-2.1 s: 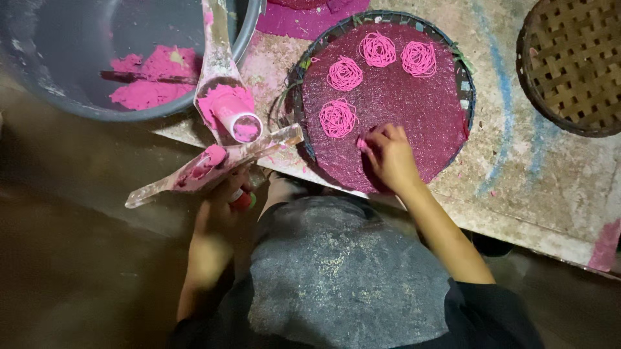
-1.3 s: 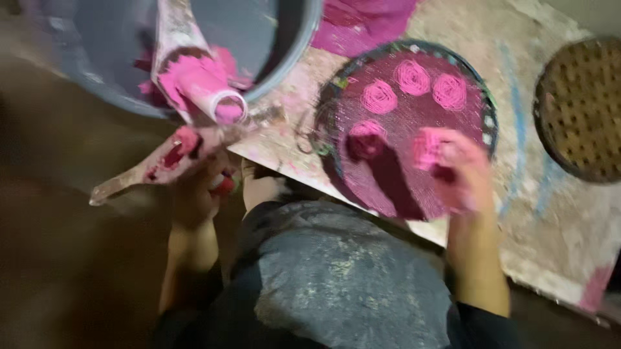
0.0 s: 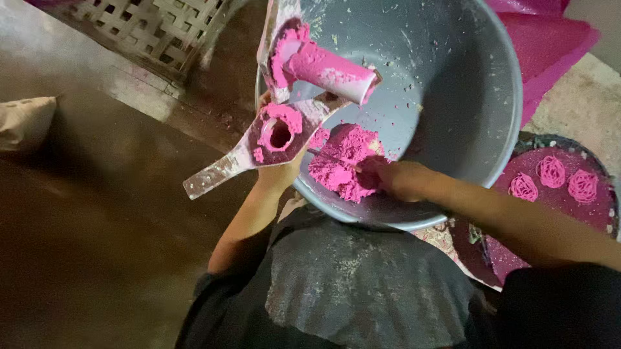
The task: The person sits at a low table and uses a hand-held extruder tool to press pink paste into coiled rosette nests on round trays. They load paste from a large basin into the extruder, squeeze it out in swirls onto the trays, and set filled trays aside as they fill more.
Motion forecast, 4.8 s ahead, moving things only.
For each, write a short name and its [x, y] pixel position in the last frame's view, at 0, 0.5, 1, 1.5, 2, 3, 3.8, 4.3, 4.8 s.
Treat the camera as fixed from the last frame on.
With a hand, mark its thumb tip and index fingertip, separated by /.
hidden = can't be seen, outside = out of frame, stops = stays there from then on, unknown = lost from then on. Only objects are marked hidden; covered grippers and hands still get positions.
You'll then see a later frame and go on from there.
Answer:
metal hand extruder press: [284, 105] [283, 109] [284, 117] [288, 119] [287, 126] [281, 134] [283, 132] [279, 130] [287, 112]
wooden spatula stick: [344, 163] [381, 148] [387, 115] [387, 115] [387, 115] [387, 115] [383, 119] [359, 176] [388, 201]
large lump of pink paste: [346, 163] [346, 167] [345, 168] [341, 177] [347, 185] [343, 178] [343, 178] [332, 180] [331, 198]
left hand: [311, 133]/[306, 121] [311, 128]/[302, 107] [317, 136]/[299, 104] [319, 136]/[302, 115] [320, 141]/[299, 112] [307, 149]/[291, 123] [312, 148]/[287, 118] [307, 143]/[277, 102] [310, 129]/[285, 85]
right hand: [379, 180]/[377, 167] [400, 161]/[363, 135] [380, 129]/[377, 135] [319, 156]/[312, 153] [305, 163]/[296, 155] [367, 157]/[353, 152] [381, 124]/[378, 113] [369, 186]/[368, 184] [413, 206]/[390, 191]

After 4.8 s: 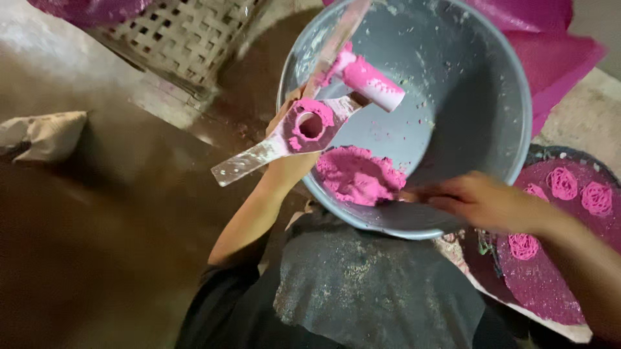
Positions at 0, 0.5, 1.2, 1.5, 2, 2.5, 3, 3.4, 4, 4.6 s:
metal hand extruder press: [315, 109] [358, 127] [329, 100] [337, 102] [338, 111] [331, 110] [337, 112] [300, 74] [314, 68] [335, 108]
wooden spatula stick: [408, 196] [400, 129] [393, 125] [394, 114] [386, 135] [387, 143] [396, 138] [341, 131] [370, 137] [409, 131]
large lump of pink paste: [359, 176] [357, 193] stops
left hand: [335, 126]/[315, 83] [357, 152]/[356, 114] [337, 132]/[323, 86] [338, 139]/[334, 100] [338, 139]/[341, 104] [344, 133]/[335, 86] [336, 122]/[338, 88] [311, 89]/[285, 39] [313, 83]/[301, 22] [336, 136]/[336, 100]
right hand: [432, 204]/[409, 190] [422, 152]/[411, 143] [458, 146]/[435, 134] [436, 121]/[434, 117] [394, 139]/[386, 128] [428, 161]/[416, 148] [385, 148]/[377, 132] [369, 160]/[353, 122] [389, 156]/[373, 129] [470, 146]/[453, 130]

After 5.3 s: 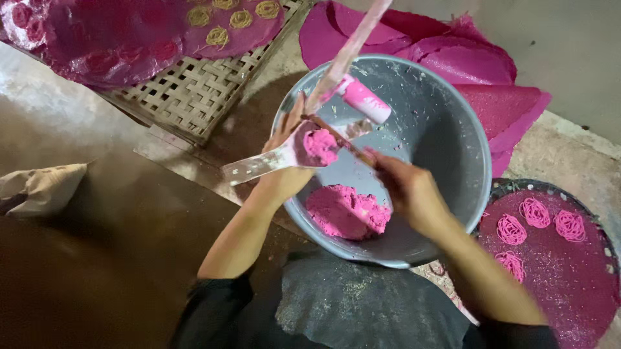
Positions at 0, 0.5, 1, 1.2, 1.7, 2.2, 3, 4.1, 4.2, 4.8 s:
metal hand extruder press: [315, 131] [327, 122] [353, 192] [356, 201] [424, 196] outside [577, 298] [563, 288] [560, 284] [597, 282]
wooden spatula stick: [354, 150] [367, 198] stops
left hand: [322, 155]/[311, 118] [326, 165]/[328, 149] [355, 211]/[352, 192] [368, 235]/[366, 199] [407, 223]/[418, 189] outside [523, 216]/[539, 222] [494, 228]/[502, 237] [488, 241]/[492, 243] [540, 190]/[589, 200]
right hand: [378, 180]/[371, 149] [379, 182]/[376, 146] [400, 211]/[417, 198] [371, 213]/[387, 202] [491, 246]/[435, 220] outside outside/[561, 337] outside/[563, 321] [617, 327]/[563, 316] outside/[567, 308]

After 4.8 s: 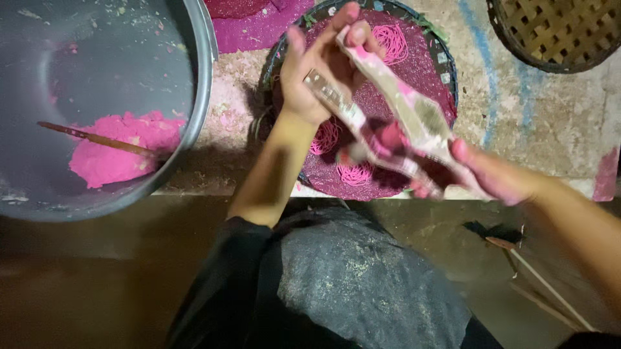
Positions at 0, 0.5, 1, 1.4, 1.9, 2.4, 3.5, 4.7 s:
metal hand extruder press: [400, 126] [393, 84] [401, 74] [401, 62] [421, 89] [413, 111] [428, 96] [424, 49]
left hand: [282, 32]/[350, 17] outside/[320, 11] outside [335, 19]/[358, 36] [334, 43]/[355, 26] [332, 19]/[359, 41] [377, 56]/[394, 87] outside
right hand: [456, 144]/[406, 158] [434, 105]/[427, 138] [434, 95]/[436, 128] [443, 84]/[423, 101] [472, 118]/[427, 129] [449, 139]/[436, 159] [467, 122]/[454, 137] [464, 67]/[453, 91]

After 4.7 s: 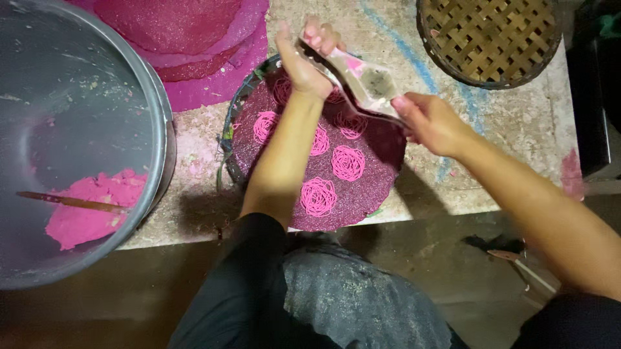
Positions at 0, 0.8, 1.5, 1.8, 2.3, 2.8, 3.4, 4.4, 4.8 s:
metal hand extruder press: [364, 87] [378, 77] [403, 118] [408, 122] [416, 120] [432, 111] [474, 204] [482, 195] [469, 180]
round dark pink mesh sheet: [170, 21] [170, 21] [170, 21] [170, 21] [170, 21] [170, 21] [170, 21] [233, 17] [311, 111]
left hand: [282, 22]/[307, 42] [326, 67]/[349, 87] [325, 48]/[348, 71] [335, 61]/[350, 79] [348, 59]/[366, 69] [379, 103]/[381, 105] [259, 12]/outside [289, 10]/[266, 3] [325, 170]/[328, 160]
right hand: [399, 99]/[399, 120] [410, 97]/[410, 113] [434, 135]/[433, 146] [440, 136]/[441, 150] [449, 136]/[452, 158] [458, 136]/[449, 153] [478, 229]/[455, 223] [488, 219]/[461, 207] [477, 205]/[452, 199]

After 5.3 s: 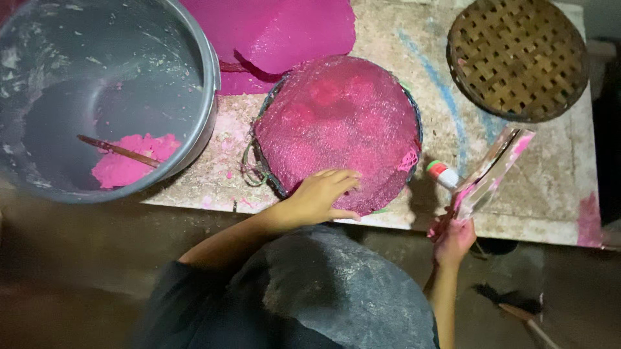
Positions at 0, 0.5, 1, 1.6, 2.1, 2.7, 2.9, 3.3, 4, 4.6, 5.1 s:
metal hand extruder press: [477, 189] [249, 200] [79, 196] [98, 131] [55, 115] [47, 125] [46, 122] outside [81, 103] [39, 74] [82, 98]
wooden spatula stick: [120, 151] [120, 151] [120, 151] [120, 151] [176, 160] [191, 157] [181, 164] [133, 137] [31, 106] [92, 89] [82, 96]
large lump of pink paste: [134, 160] [134, 160] [134, 160] [134, 160] [177, 169] [184, 171] [181, 171] [137, 161] [91, 161] stops
left hand: [357, 213]/[357, 179] [254, 191]/[260, 173] [93, 189]/[116, 165] [101, 164]/[124, 154] [82, 142]/[69, 130] [75, 139]/[53, 127] [73, 137]/[55, 126] [14, 107]/outside [85, 122]/[71, 100] [62, 98]/[14, 64] [96, 119]/[62, 80]
right hand: [462, 218]/[450, 206] [278, 190]/[275, 159] [105, 182]/[128, 164] [106, 68]/[86, 65] [191, 166]/[201, 155] [212, 163]/[215, 160] [197, 172]/[202, 170] [172, 139]/[169, 136] [84, 104]/[69, 100] [119, 115]/[106, 92] [96, 108]/[103, 101]

